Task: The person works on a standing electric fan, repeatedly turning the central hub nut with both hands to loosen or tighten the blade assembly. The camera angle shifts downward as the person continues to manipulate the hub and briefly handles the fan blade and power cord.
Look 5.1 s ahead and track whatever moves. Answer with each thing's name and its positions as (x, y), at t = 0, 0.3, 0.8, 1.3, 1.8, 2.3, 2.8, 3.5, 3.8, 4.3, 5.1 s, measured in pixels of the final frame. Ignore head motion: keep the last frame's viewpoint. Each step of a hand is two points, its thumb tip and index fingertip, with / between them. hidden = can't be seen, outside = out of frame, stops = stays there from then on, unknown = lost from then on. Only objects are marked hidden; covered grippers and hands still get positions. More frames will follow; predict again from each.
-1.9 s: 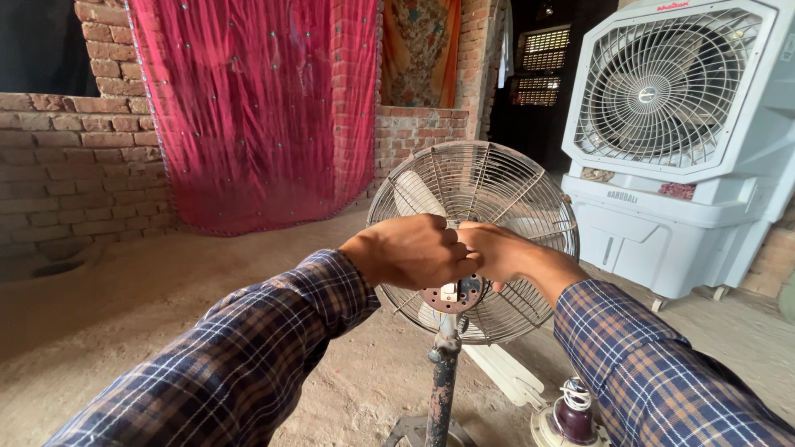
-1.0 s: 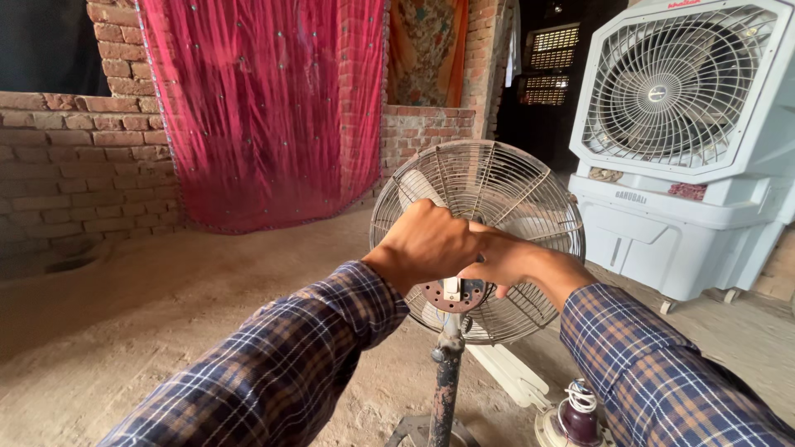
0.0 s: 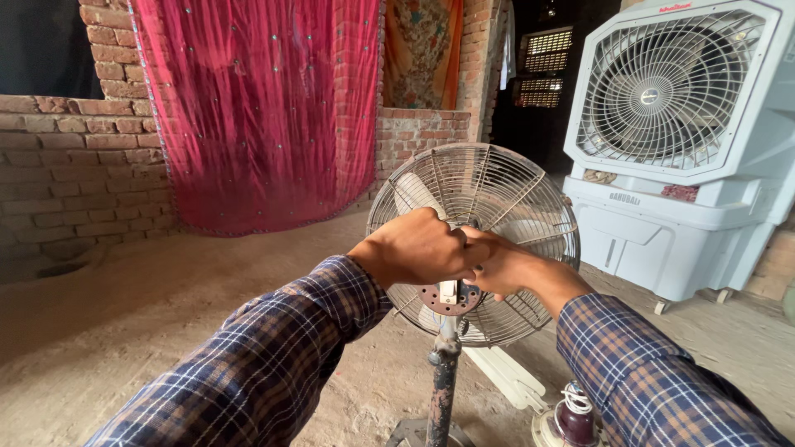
left hand: (473, 275)/(466, 249) (484, 265)/(455, 252) (473, 264)/(462, 245) (478, 268)/(465, 243) (474, 256)/(457, 244) (463, 245)/(444, 250) (464, 245)/(450, 253) (470, 250)/(449, 253) (471, 248)/(449, 257) (463, 250)/(461, 252) (454, 254)/(437, 255)
right hand: (465, 278)/(454, 252) (452, 277)/(458, 254) (473, 265)/(467, 258) (485, 276)/(458, 257) (463, 272)/(457, 256) (484, 262)/(459, 233) (477, 256)/(460, 234) (487, 265)/(455, 238) (485, 263)/(458, 244) (488, 268)/(470, 261) (463, 274)/(454, 254)

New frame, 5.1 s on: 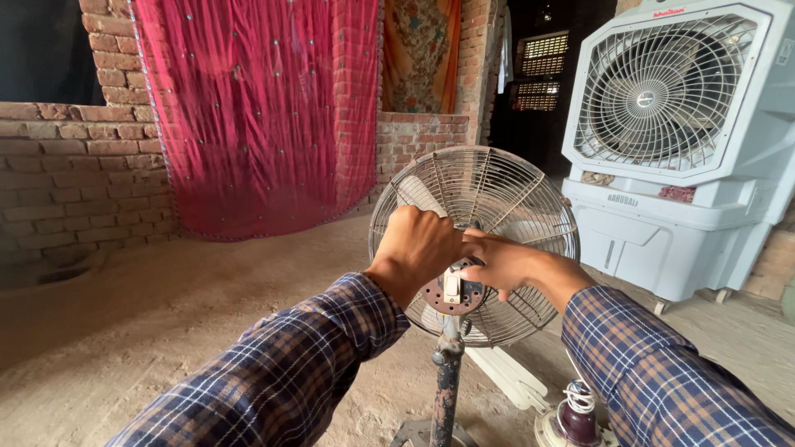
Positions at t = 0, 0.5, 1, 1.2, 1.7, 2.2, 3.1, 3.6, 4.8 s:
left hand: (453, 255)/(436, 256) (468, 248)/(427, 264) (465, 292)/(446, 256) (475, 282)/(425, 259) (475, 255)/(435, 254) (467, 257)/(460, 238) (466, 264)/(453, 243) (462, 258)/(465, 241) (477, 273)/(426, 252)
right hand: (462, 275)/(452, 255) (448, 265)/(442, 259) (479, 266)/(456, 251) (453, 276)/(451, 256) (444, 274)/(448, 257) (444, 261)/(451, 266) (460, 259)/(458, 249) (456, 256)/(452, 248) (464, 285)/(451, 274)

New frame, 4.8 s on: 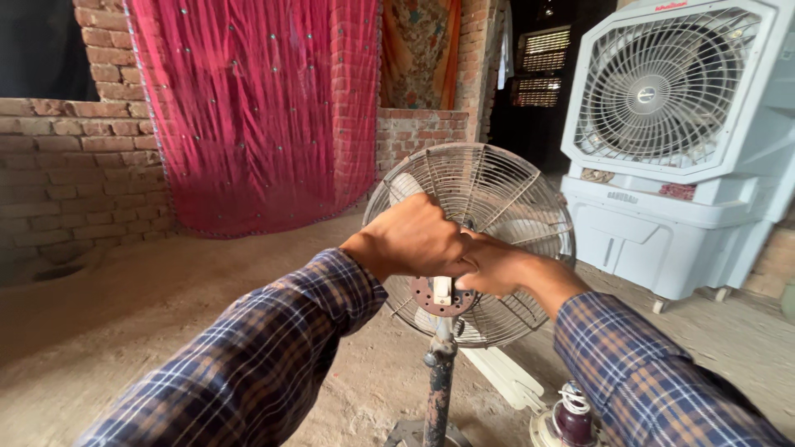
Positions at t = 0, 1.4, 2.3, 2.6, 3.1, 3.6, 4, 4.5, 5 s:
left hand: (475, 270)/(423, 249) (467, 272)/(436, 251) (465, 241)/(446, 229) (461, 246)/(450, 230) (458, 247)/(456, 229) (451, 250)/(457, 242) (451, 254)/(455, 245) (450, 256)/(449, 244) (457, 243)/(465, 235)
right hand: (462, 283)/(449, 271) (476, 263)/(454, 271) (455, 255)/(460, 261) (463, 257)/(458, 244) (471, 261)/(454, 246) (473, 258)/(459, 254) (470, 263)/(459, 224) (469, 267)/(449, 229) (472, 267)/(449, 249)

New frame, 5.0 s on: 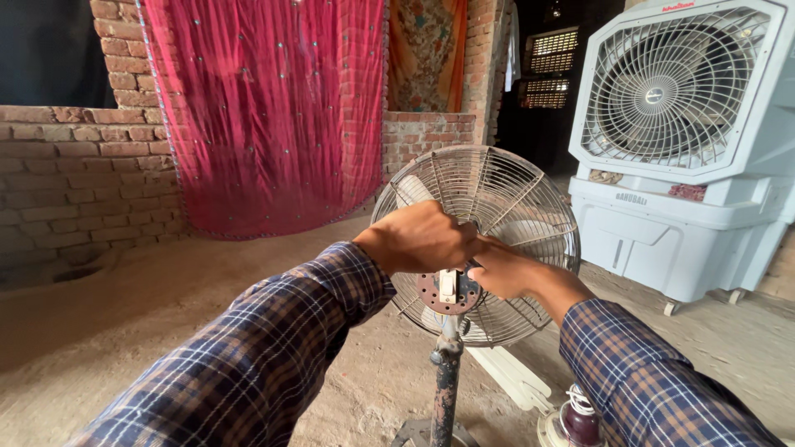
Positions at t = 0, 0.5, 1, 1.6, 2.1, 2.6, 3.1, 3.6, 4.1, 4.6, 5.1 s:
left hand: (467, 247)/(475, 239) (463, 244)/(427, 252) (474, 245)/(442, 247) (472, 253)/(491, 245) (456, 250)/(431, 240) (458, 246)/(424, 246) (461, 234)/(436, 242) (464, 234)/(439, 238) (463, 230)/(443, 246) (478, 240)/(441, 247) (446, 239)/(425, 253)
right hand: (483, 270)/(459, 252) (476, 277)/(458, 235) (471, 270)/(453, 238) (480, 268)/(477, 281) (474, 268)/(457, 236) (473, 266)/(455, 249) (480, 270)/(451, 233) (470, 266)/(446, 233) (479, 269)/(459, 238) (456, 260)/(450, 244) (453, 261)/(457, 273)

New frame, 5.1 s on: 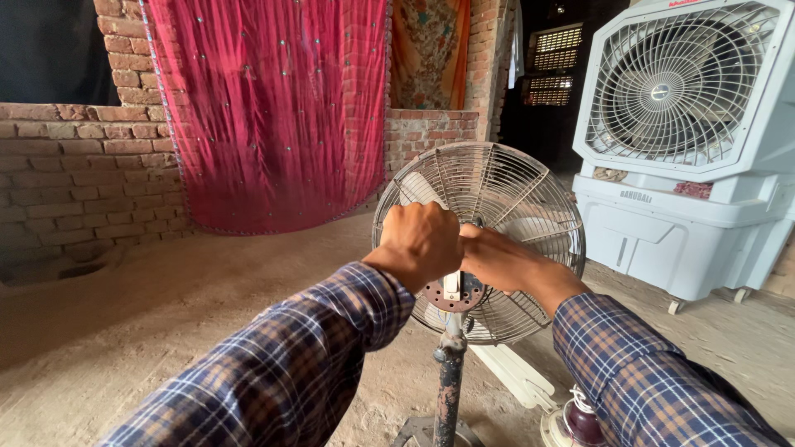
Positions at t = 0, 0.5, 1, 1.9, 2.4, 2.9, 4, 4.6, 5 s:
left hand: (448, 240)/(427, 253) (468, 264)/(447, 256) (456, 248)/(451, 247) (464, 255)/(471, 249) (459, 256)/(463, 252) (471, 270)/(468, 243) (456, 258)/(450, 254) (457, 267)/(471, 261) (457, 254)/(479, 244)
right hand: (455, 261)/(460, 274) (475, 260)/(461, 248) (481, 261)/(453, 239) (482, 267)/(472, 265) (472, 277)/(464, 258) (466, 270)/(471, 261) (481, 259)/(468, 268) (475, 261)/(467, 264) (455, 271)/(464, 268)

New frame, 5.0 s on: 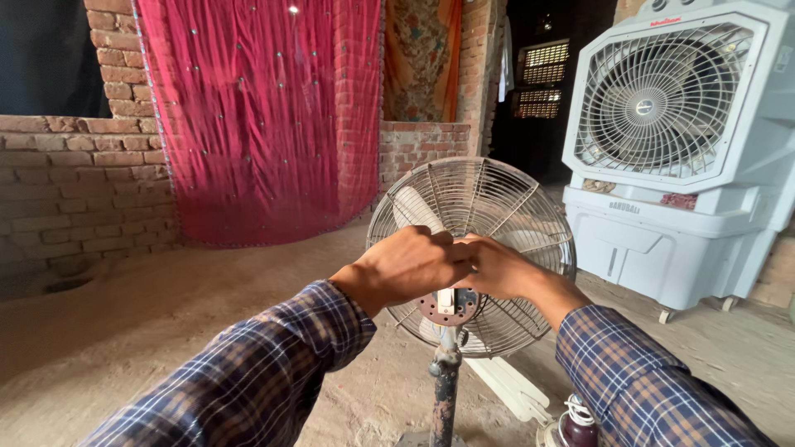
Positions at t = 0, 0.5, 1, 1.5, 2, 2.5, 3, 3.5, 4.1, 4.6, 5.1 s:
left hand: (449, 265)/(471, 254) (460, 265)/(465, 254) (448, 271)/(468, 269) (450, 270)/(478, 265) (450, 265)/(448, 258) (443, 270)/(461, 269) (446, 271)/(463, 272) (465, 276)/(448, 257) (452, 269)/(461, 262) (440, 271)/(457, 268) (442, 268)/(459, 268)
right hand: (448, 281)/(457, 277) (469, 266)/(472, 279) (472, 269)/(466, 275) (447, 279)/(461, 282) (476, 269)/(466, 274) (469, 266)/(468, 274) (459, 267)/(468, 279) (450, 276)/(459, 274) (457, 268)/(465, 277) (452, 273)/(462, 274) (460, 269)/(465, 270)

